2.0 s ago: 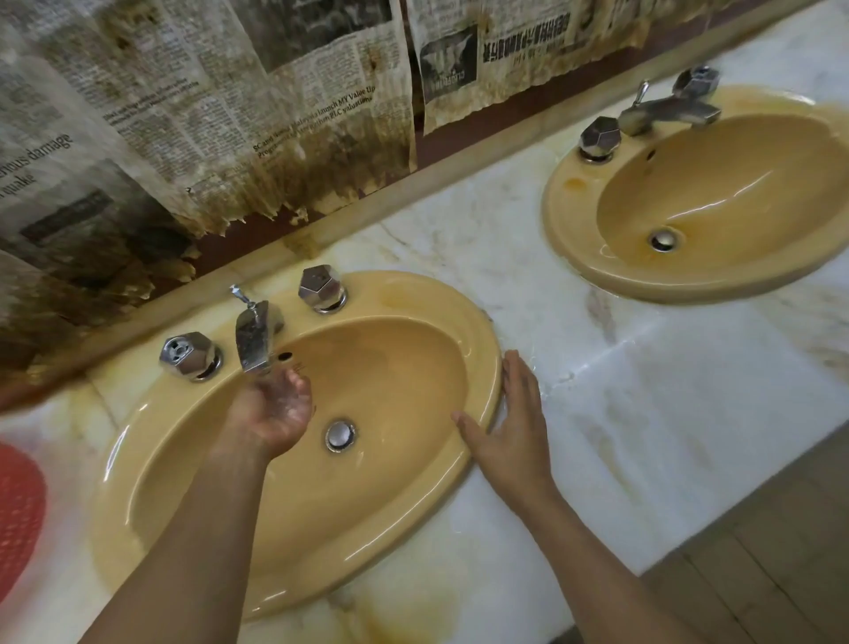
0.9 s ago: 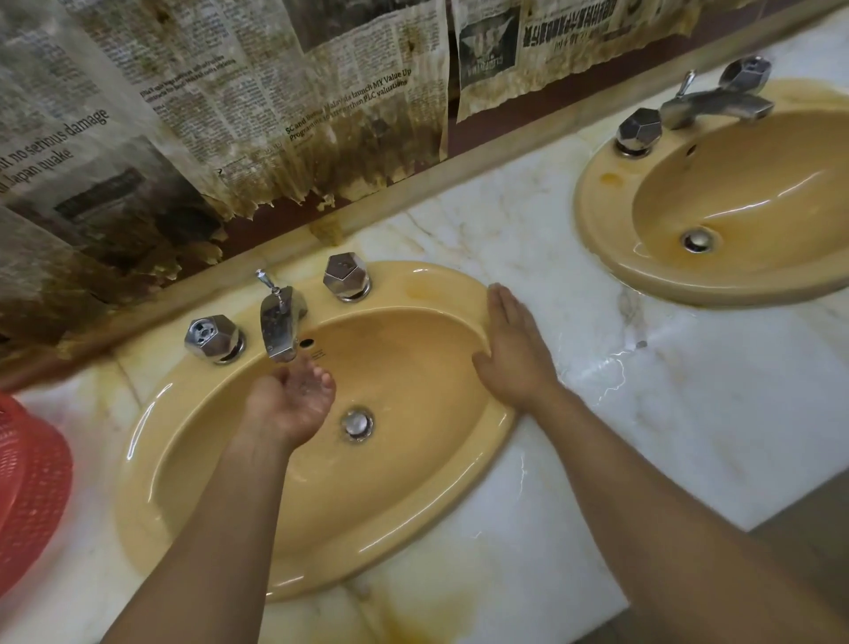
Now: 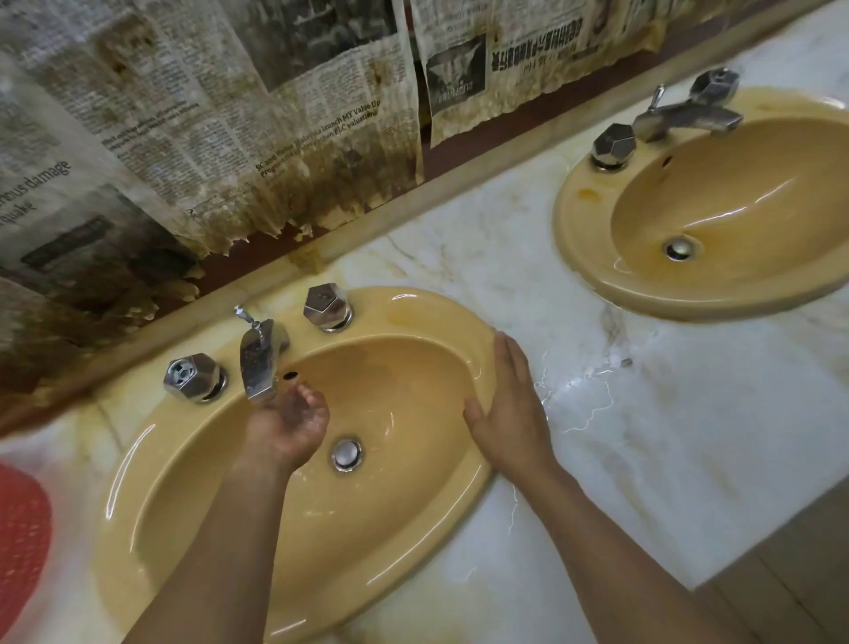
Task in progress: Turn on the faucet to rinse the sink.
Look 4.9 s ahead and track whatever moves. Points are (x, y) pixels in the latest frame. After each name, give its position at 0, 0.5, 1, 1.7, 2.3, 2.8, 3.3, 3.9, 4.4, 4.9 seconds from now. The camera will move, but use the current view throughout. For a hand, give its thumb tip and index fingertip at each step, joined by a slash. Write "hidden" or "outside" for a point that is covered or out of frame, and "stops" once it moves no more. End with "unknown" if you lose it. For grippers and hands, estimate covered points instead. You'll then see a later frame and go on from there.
left hand: (298, 386)/(298, 383) (412, 332)/(448, 335) (307, 405)/(326, 385) (275, 406)/(292, 380) (280, 390)/(286, 383) (339, 343)/(362, 329) (295, 418)/(314, 398) (285, 386)/(294, 378) (317, 368)/(330, 347) (296, 406)/(315, 381)
right hand: (470, 397)/(503, 332) (461, 372)/(477, 311) (468, 372)/(480, 306) (449, 371)/(452, 307) (453, 362)/(480, 299) (455, 362)/(475, 300) (424, 348)/(393, 301) (460, 370)/(478, 311) (460, 366)/(476, 309) (375, 350)/(363, 276)

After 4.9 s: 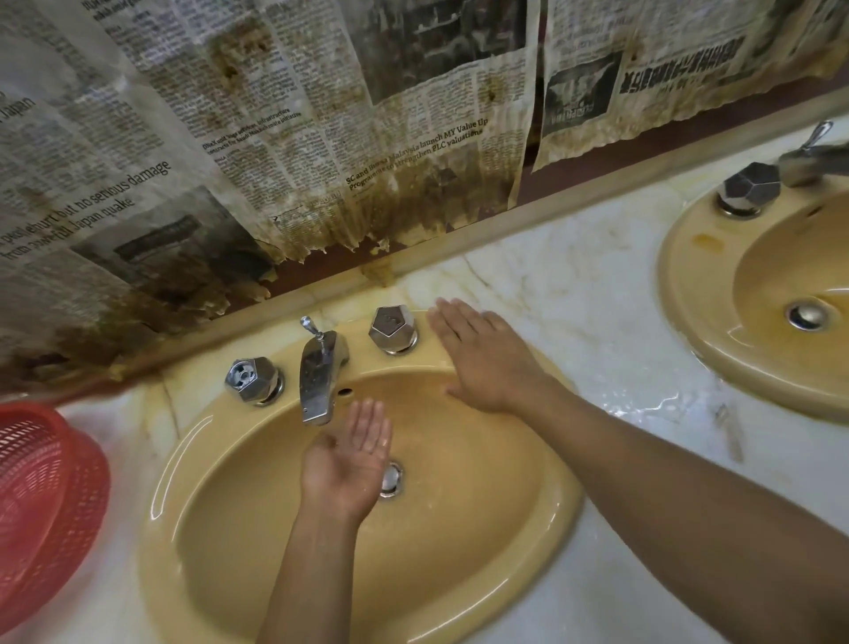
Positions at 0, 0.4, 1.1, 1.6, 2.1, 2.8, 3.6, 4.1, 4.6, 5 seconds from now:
left hand: (347, 427)/(369, 404) (330, 429)/(347, 416) (411, 356)/(438, 338) (309, 431)/(318, 420) (247, 484)/(204, 412) (235, 487)/(182, 431) stops
right hand: (436, 382)/(436, 301) (472, 388)/(501, 318) (506, 400)/(532, 334) (508, 399)/(531, 341) (342, 399)/(320, 413) (403, 292)/(385, 307) (341, 421)/(319, 433) (406, 348)/(386, 358) (345, 419)/(320, 429) (446, 305)/(425, 324)

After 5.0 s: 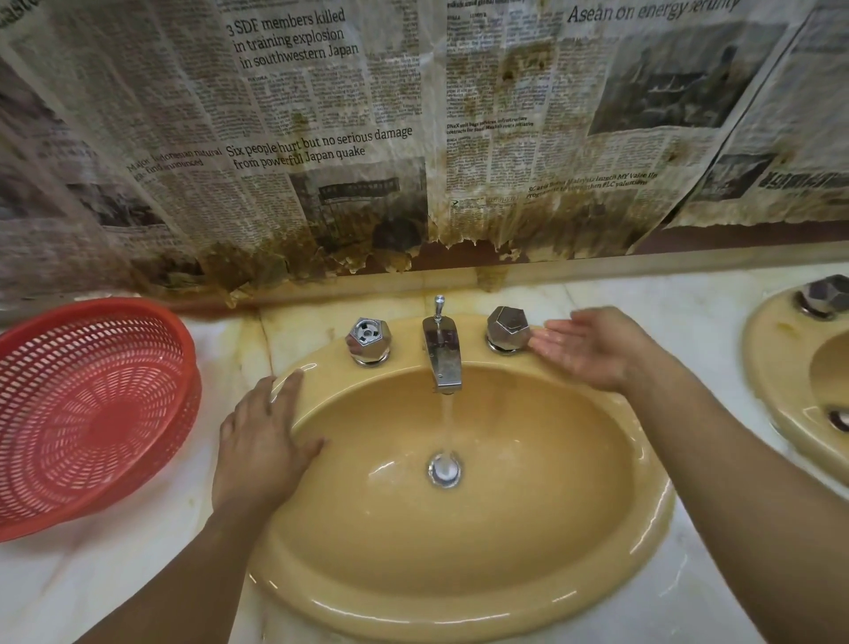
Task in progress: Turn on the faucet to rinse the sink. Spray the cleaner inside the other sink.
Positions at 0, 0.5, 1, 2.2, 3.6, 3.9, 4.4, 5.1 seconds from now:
green-handled scrub brush: hidden hidden hidden (185, 639) (185, 639) (185, 639) (193, 638) outside
left hand: (323, 437)/(291, 372) (324, 436)/(291, 373) (324, 436)/(291, 373) (299, 464)/(287, 401) outside outside outside outside
right hand: (569, 320)/(544, 332) (519, 374)/(498, 381) (517, 332)/(500, 330) (489, 319)/(507, 320) outside/(425, 589) outside outside outside

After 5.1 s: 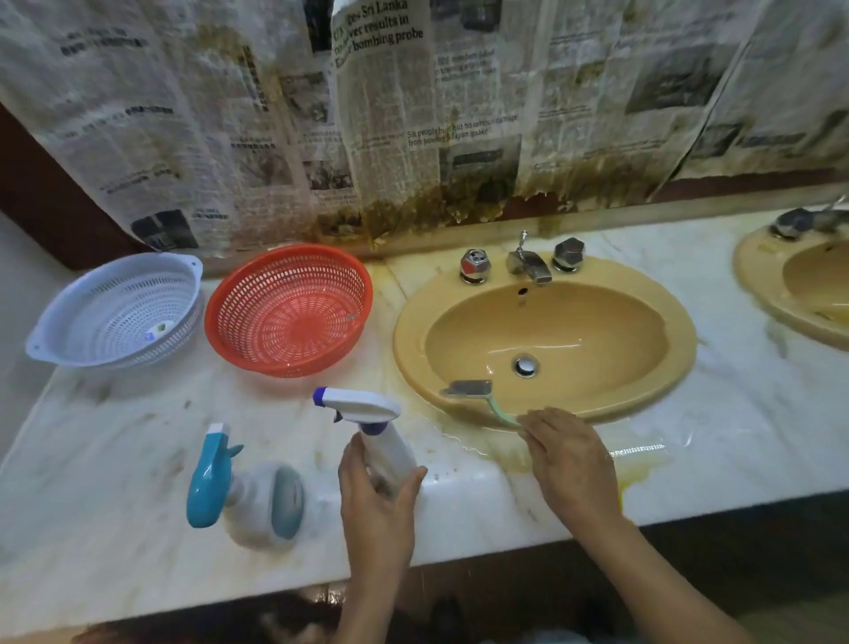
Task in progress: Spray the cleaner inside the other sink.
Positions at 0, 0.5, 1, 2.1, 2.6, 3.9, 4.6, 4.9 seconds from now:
white spray bottle with purple nozzle: (382, 447) (613, 427) (777, 394) (843, 367) outside outside outside outside
green-handled scrub brush: (494, 404) (698, 408) outside (789, 357) (811, 360) stops
left hand: (423, 469)/(363, 426) (648, 469)/(610, 404) (819, 442)/(766, 373) outside/(835, 350) outside/(848, 344) outside outside outside
right hand: (533, 435)/(527, 423) (734, 460)/(735, 440) outside (837, 395)/(838, 391) outside outside outside outside

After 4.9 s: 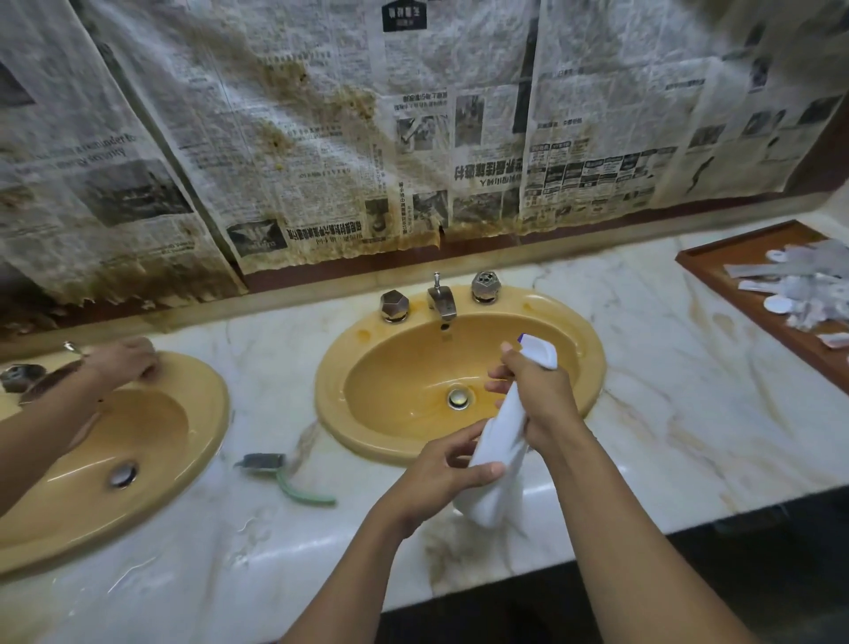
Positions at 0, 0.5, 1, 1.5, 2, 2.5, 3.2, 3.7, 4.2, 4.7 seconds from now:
white spray bottle with purple nozzle: (503, 442) (535, 437) (541, 423) (529, 439) (477, 461) (494, 465) (553, 451) (566, 429) (633, 425) (646, 430)
green-handled scrub brush: (283, 478) (283, 478) (283, 478) (283, 478) (283, 478) (283, 478) (283, 478) (265, 488) (261, 512) (261, 512)
left hand: (511, 463)/(509, 417) (546, 454)/(544, 409) (552, 445)/(544, 400) (542, 454)/(535, 414) (505, 492)/(486, 444) (523, 498)/(505, 450) (413, 480)/(339, 447) (443, 493)/(345, 454) stops
right hand: (502, 348)/(499, 358) (533, 338)/(529, 355) (546, 329)/(540, 349) (524, 347)/(522, 370) (442, 385)/(446, 395) (446, 391)/(458, 407) (472, 411)/(484, 410) (483, 405)/(500, 407) (543, 401)/(550, 409) (555, 394)/(549, 386)

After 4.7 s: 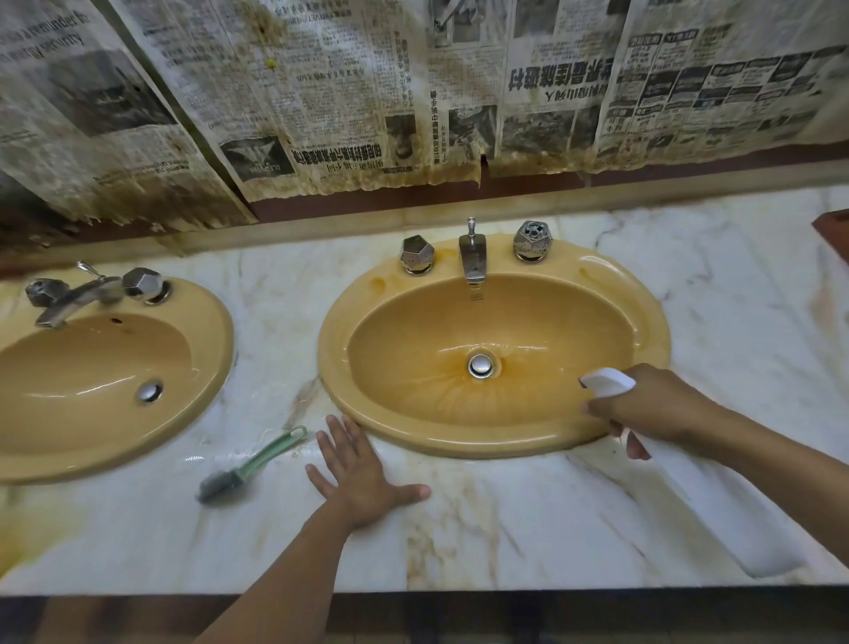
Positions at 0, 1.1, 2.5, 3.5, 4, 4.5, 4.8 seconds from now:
white spray bottle with purple nozzle: (703, 485) (582, 424) (420, 478) outside outside (558, 597) (579, 557)
left hand: (437, 489)/(341, 422) (438, 489)/(338, 422) (374, 496)/(342, 427) (388, 486)/(350, 419) (390, 496)/(353, 428) stops
right hand: (588, 408)/(583, 393) (560, 328)/(571, 315) (372, 371)/(377, 367) (462, 511)/(465, 519) (567, 527)/(574, 525) (603, 487)/(618, 480) (616, 445)/(621, 446)

